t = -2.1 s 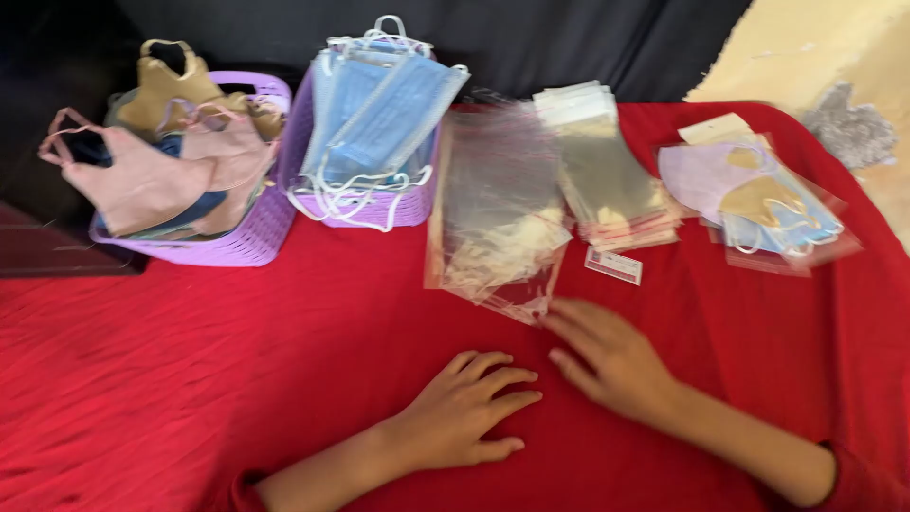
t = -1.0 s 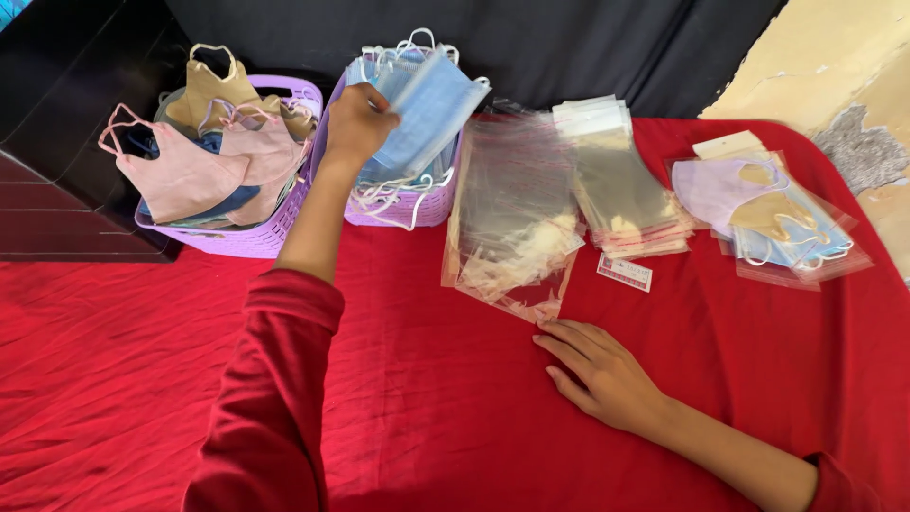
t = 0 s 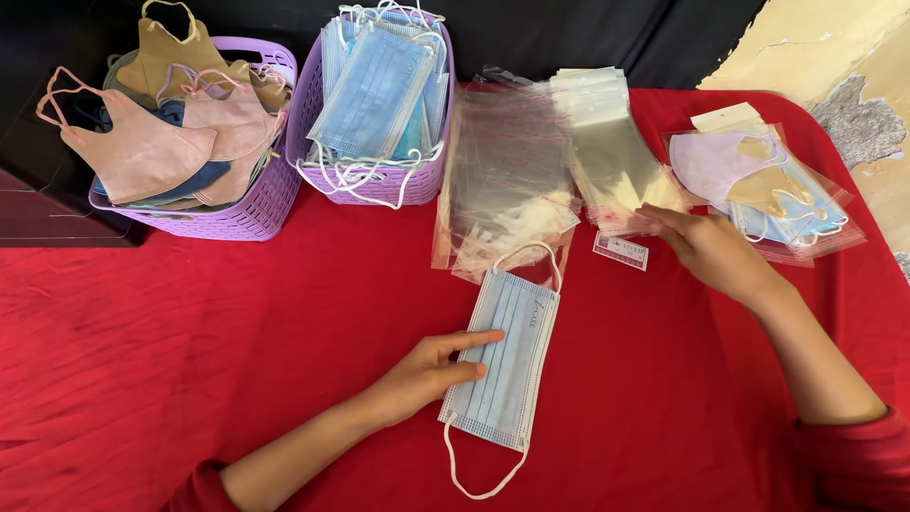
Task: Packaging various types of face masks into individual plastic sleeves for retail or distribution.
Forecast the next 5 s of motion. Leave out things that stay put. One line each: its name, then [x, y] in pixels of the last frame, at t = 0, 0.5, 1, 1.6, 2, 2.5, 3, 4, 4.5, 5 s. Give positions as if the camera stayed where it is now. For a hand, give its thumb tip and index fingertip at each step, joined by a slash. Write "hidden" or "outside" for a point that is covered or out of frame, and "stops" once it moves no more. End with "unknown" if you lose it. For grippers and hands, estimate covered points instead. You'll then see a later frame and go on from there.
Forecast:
blue surgical mask: [503, 358] [501, 358] [504, 348] [507, 330] [627, 271] [565, 374] [572, 342] [550, 397] [547, 391] [536, 388]
clear sleeve with white header: [614, 151] [623, 179] [499, 305] [500, 309] [419, 295] [428, 294] [408, 297] [420, 292] [436, 285] [444, 291]
left hand: [484, 368]/[506, 332] [482, 360]/[505, 330] [448, 312]/[503, 321] [480, 332]/[502, 319] [443, 308]/[447, 276] [459, 319]/[466, 291] [462, 313]/[465, 287] [477, 324]/[468, 278] [487, 333]/[487, 296] [489, 336]/[488, 305]
right hand: [658, 231]/[642, 208] [665, 220]/[672, 229] [506, 418]/[494, 409] [537, 293]/[522, 279] [662, 237]/[653, 214] [557, 309]/[541, 297] [573, 287]/[569, 274] [526, 329]/[518, 325] [523, 321]/[513, 327] [525, 321]/[524, 331]

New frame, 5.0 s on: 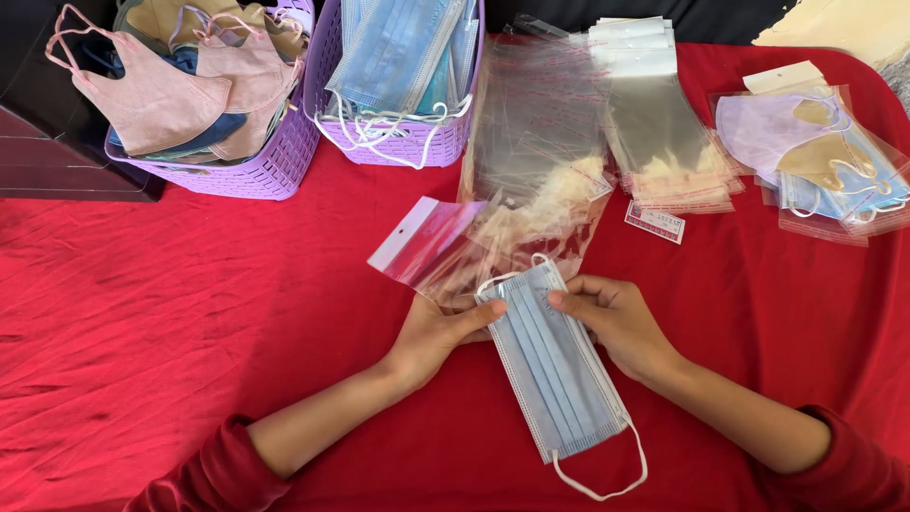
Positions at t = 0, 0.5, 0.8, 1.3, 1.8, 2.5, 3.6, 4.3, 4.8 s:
blue surgical mask: [555, 363] [563, 372] [563, 363] [538, 317] [514, 291] [488, 260] [454, 242] [468, 251] [481, 254]
clear sleeve with white header: [462, 259] [469, 245] [476, 245] [463, 257] [486, 257] [468, 248] [440, 232] [451, 238] [463, 239]
left hand: [508, 307]/[507, 275] [510, 312]/[514, 269] [515, 311]/[521, 272] [487, 286]/[492, 260] [510, 312]/[515, 301] [491, 280]/[503, 280] [470, 270]/[477, 258] [492, 289]/[503, 270] [505, 296]/[517, 272]
right hand: [546, 294]/[543, 304] [538, 292]/[539, 305] [535, 296]/[537, 297] [559, 294]/[553, 290] [554, 294]/[548, 302] [562, 299]/[558, 309] [572, 318]/[560, 310] [565, 303]/[548, 284] [559, 304]/[548, 291]

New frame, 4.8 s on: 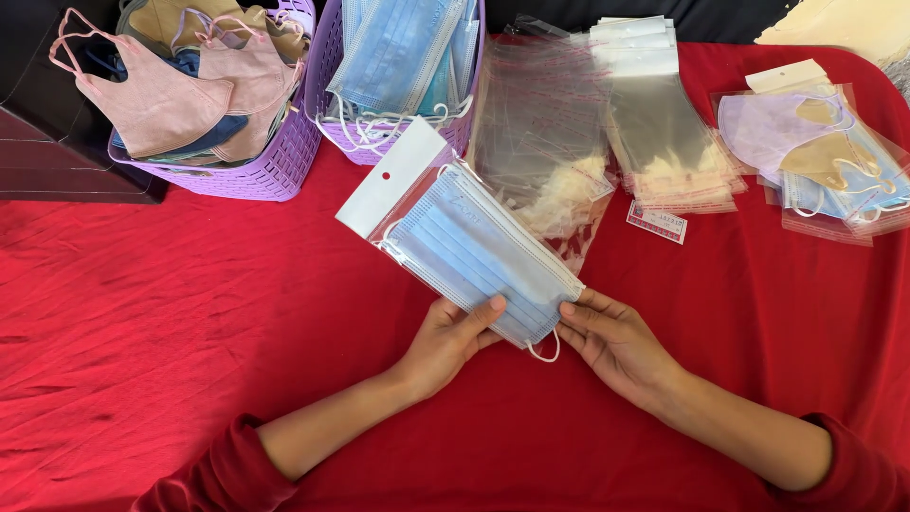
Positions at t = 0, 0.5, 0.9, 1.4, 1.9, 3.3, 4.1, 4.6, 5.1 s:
blue surgical mask: [483, 256] [489, 263] [490, 263] [480, 267] [460, 259] [817, 150] stops
clear sleeve with white header: [465, 240] [472, 249] [473, 249] [463, 257] [443, 253] [803, 143] stops
pink folded mask: [158, 104] [158, 104] [158, 104] [158, 104] [158, 104] [158, 104] [138, 84] [424, 285] [514, 370]
left hand: [507, 298]/[519, 274] [518, 314]/[531, 294] [517, 321]/[526, 297] [496, 292]/[496, 266] [478, 277]/[484, 258] [539, 435]/[568, 409] [228, 104]/[201, 126] [354, 211]/[358, 210] [493, 325]/[517, 310]
right hand: [562, 305]/[551, 292] [568, 311]/[560, 288] [564, 305]/[547, 290] [579, 302]/[559, 285] [611, 279]/[594, 259] [888, 189]/outside [544, 384]/[516, 330] [555, 369]/[535, 323] [566, 265]/[559, 260]

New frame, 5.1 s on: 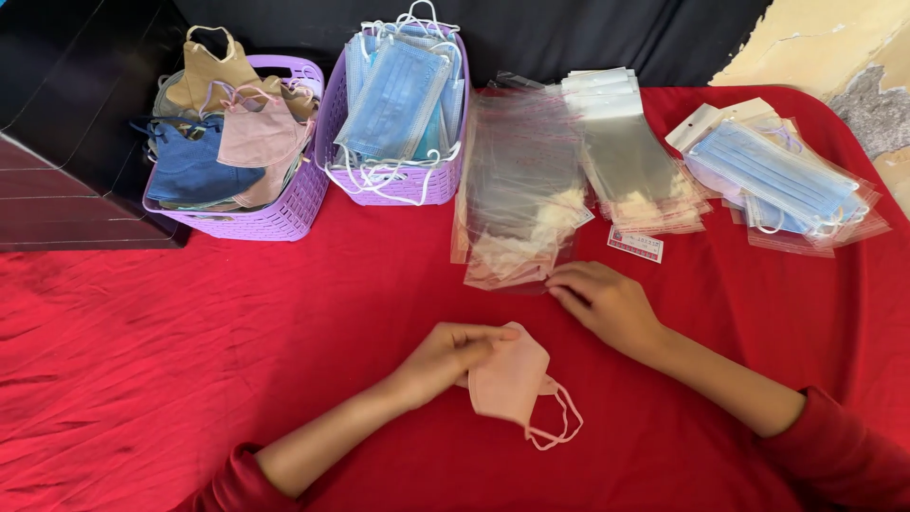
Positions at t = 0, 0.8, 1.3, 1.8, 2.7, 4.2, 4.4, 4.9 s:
pink folded mask: [508, 375] [500, 356] [569, 251] [552, 296] [511, 345] [489, 279] [482, 278] [481, 273]
clear plastic sleeve: [515, 228] [500, 335] [481, 327] [494, 370] [498, 386] [464, 272] [469, 280] [463, 270]
left hand: [492, 346]/[513, 331] [500, 317]/[520, 310] [483, 313]/[494, 300] [500, 361]/[526, 360] [498, 355]/[516, 354] [478, 338]/[491, 279] [483, 316]/[495, 295] [469, 300]/[456, 246]
right hand: [556, 288]/[549, 283] [540, 353]/[538, 348] [614, 264]/[608, 249] [609, 295]/[588, 278] [561, 320]/[552, 308] [547, 281]/[539, 271] stops

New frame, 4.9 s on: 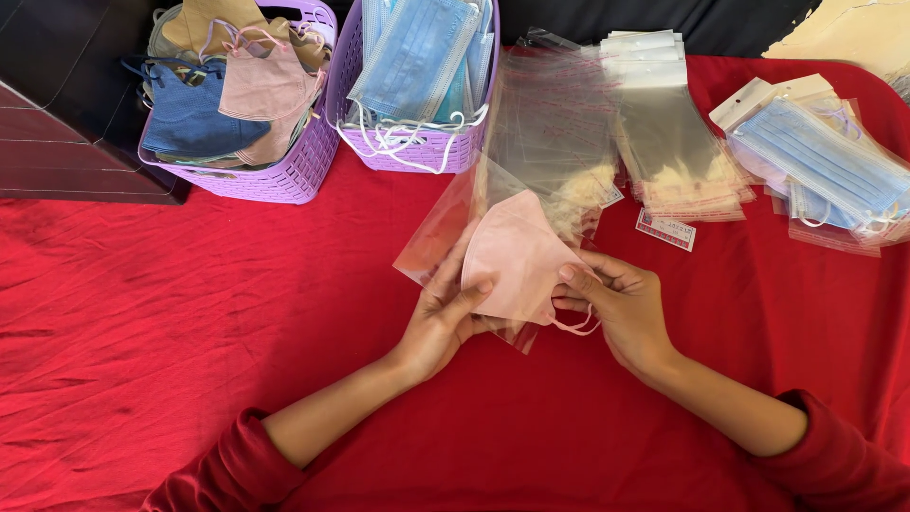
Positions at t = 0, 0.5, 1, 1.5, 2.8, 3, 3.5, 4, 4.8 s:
pink folded mask: [515, 260] [521, 268] [526, 268] [518, 262] [834, 133] [826, 154] stops
clear plastic sleeve: [491, 253] [506, 263] [517, 265] [521, 268] [842, 137] [837, 158] [845, 159] stops
left hand: [488, 282]/[477, 222] [517, 307]/[512, 267] [531, 320]/[530, 290] [512, 304]/[516, 303] [554, 425]/[577, 344] [553, 425]/[571, 351] [547, 404]/[562, 367] [264, 116]/[269, 88] [263, 73]/[247, 90]
right hand: [566, 269]/[563, 249] [553, 295]/[553, 278] [551, 280]/[562, 277] [547, 291]/[555, 277] [883, 166]/outside [859, 180]/outside [550, 340]/[528, 297] [535, 370]/[517, 306] [534, 369]/[516, 307]

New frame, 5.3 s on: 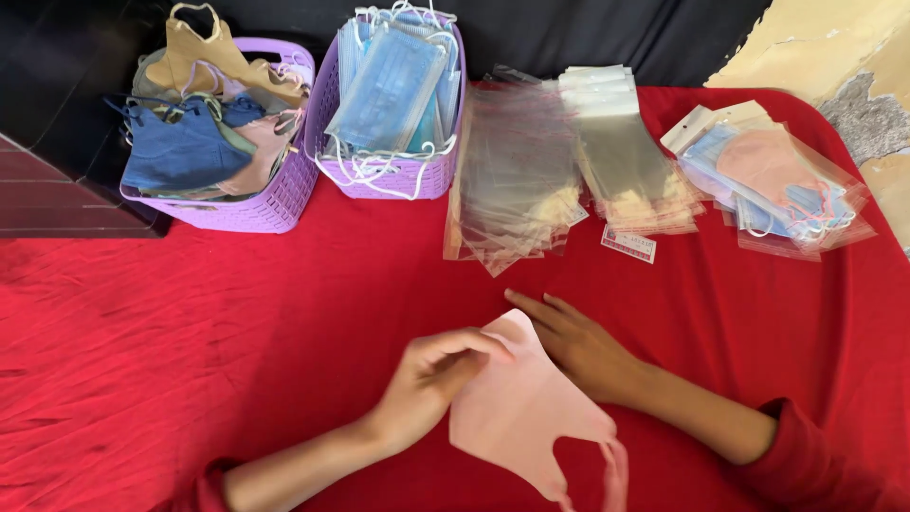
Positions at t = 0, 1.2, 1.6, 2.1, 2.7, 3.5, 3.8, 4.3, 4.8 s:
pink folded mask: [520, 410] [500, 342] [496, 331] [494, 331] [532, 292] [554, 277] [571, 308] [553, 304] [558, 259]
clear plastic sleeve: hidden [509, 199] [465, 352] [478, 351] [481, 351] [494, 364] [487, 362] [473, 367] [475, 366]
left hand: [485, 352]/[509, 364] [466, 331]/[491, 312] [427, 286]/[486, 307] [462, 306]/[482, 301] [464, 347]/[498, 314] [474, 345]/[492, 300] [474, 349]/[497, 303] [467, 333]/[481, 301] [464, 338]/[479, 303]
right hand: [523, 372]/[501, 331] [549, 192]/[542, 186] [507, 429]/[491, 415] [526, 330]/[523, 316] [562, 307]/[554, 260] [592, 272]/[586, 258] [588, 296]/[573, 290] [564, 292]/[556, 279] [596, 256]/[594, 235]

